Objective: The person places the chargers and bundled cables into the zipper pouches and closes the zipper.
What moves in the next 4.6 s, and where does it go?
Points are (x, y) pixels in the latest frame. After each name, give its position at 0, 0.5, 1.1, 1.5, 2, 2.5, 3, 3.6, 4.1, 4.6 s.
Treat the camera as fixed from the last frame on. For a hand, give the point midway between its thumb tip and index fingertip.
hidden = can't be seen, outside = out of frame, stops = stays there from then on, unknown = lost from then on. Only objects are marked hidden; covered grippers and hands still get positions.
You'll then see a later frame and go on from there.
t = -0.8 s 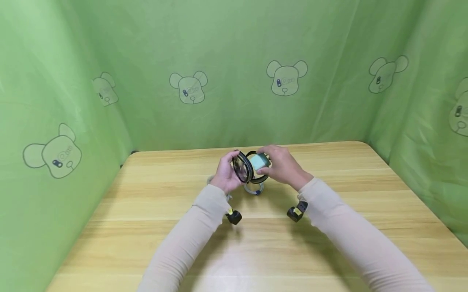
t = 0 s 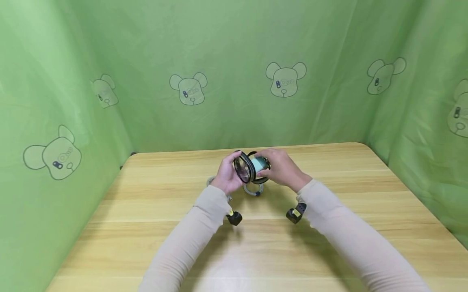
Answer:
teal wall charger: (260, 165) (258, 166) (256, 168) (257, 168) (254, 171) (250, 172) (248, 172) (245, 170) (243, 169) (241, 170)
left hand: (257, 156) (257, 155) (257, 155) (258, 156) (257, 156) (257, 157) (254, 156) (250, 154) stops

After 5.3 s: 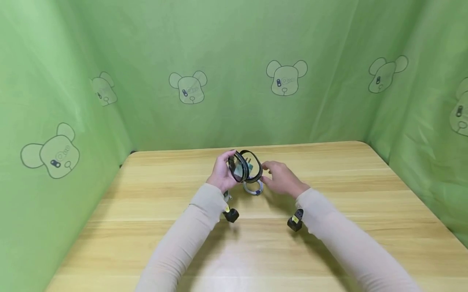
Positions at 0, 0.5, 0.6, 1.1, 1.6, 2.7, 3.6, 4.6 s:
coiled white cable with purple tie: (253, 187) (253, 187) (253, 187) (253, 187) (253, 187) (256, 189) (261, 188) (278, 182)
right hand: (270, 173) (269, 179) (268, 180) (268, 189) (267, 188) (269, 195) (273, 196) (291, 190)

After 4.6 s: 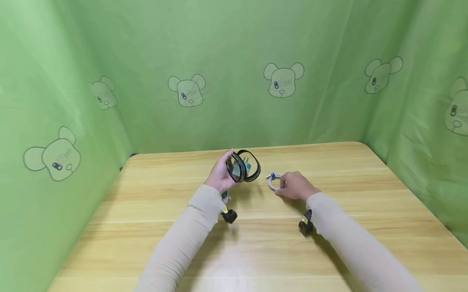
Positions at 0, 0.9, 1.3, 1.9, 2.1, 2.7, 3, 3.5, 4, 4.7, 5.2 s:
clear zipper pouch with black trim: (244, 166) (245, 167) (246, 167) (245, 168) (245, 167) (247, 168) (247, 169) (248, 168) (251, 168) stops
teal wall charger: (241, 169) (243, 170) (244, 169) (244, 170) (243, 171) (245, 171) (245, 171) (247, 171) stops
coiled white cable with purple tie: (276, 182) (283, 171) (284, 169) (283, 166) (282, 165) (281, 161) (281, 160) (281, 159) stops
left hand: (247, 152) (249, 152) (249, 153) (248, 153) (248, 154) (250, 155) (250, 155) (251, 155) stops
right hand: (290, 191) (298, 169) (302, 165) (300, 162) (300, 161) (299, 158) (300, 158) (299, 157) stops

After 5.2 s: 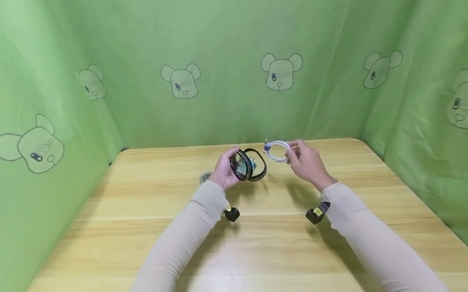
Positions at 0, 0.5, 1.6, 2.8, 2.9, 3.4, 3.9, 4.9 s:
clear zipper pouch with black trim: (248, 165) (250, 166) (252, 166) (254, 167) (254, 167) (255, 167) stops
coiled white cable with purple tie: (278, 151) (277, 151) (274, 151) (267, 155) (268, 155) (266, 156) (265, 160) (264, 164)
left hand: (251, 149) (252, 150) (255, 151) (258, 150) (258, 150) (260, 150) (261, 150) (264, 151)
right hand: (298, 148) (296, 149) (294, 148) (289, 152) (288, 152) (286, 152) (285, 153) (284, 156)

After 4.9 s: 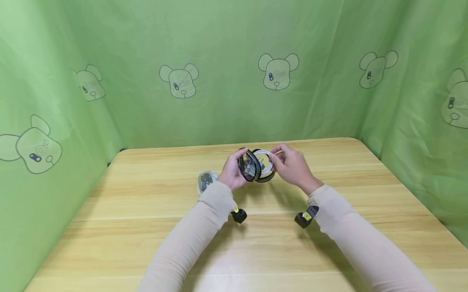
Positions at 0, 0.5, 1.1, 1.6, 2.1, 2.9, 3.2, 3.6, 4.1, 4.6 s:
clear zipper pouch with black trim: (256, 165) (257, 165) (258, 164) (255, 159) (257, 159) (255, 155) (253, 154) (254, 153) (255, 150) (256, 148)
teal wall charger: (253, 168) (253, 167) (254, 167) (251, 160) (253, 160) (251, 157) (250, 155) (250, 155) (253, 152) (254, 150)
coiled white cable with purple tie: (261, 163) (260, 163) (261, 162) (258, 158) (258, 159) (257, 154) (255, 151) (254, 149) (254, 146) (255, 142)
left hand: (261, 150) (263, 150) (266, 152) (265, 150) (264, 149) (259, 145) (261, 144) (259, 142) (257, 139) (258, 138)
right hand: (281, 155) (281, 156) (282, 155) (279, 154) (280, 154) (282, 151) (281, 156) (275, 167) (271, 171) (272, 165)

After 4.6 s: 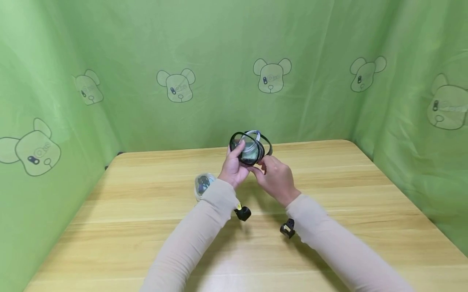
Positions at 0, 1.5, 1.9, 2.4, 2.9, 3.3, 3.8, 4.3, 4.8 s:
coiled white cable with purple tie: (250, 144) (250, 147) (250, 147) (247, 148) (245, 149) (246, 150) stops
right hand: (266, 166) (266, 165) (268, 165) (269, 164) (271, 159) (274, 156) (275, 156) (270, 159) (269, 161)

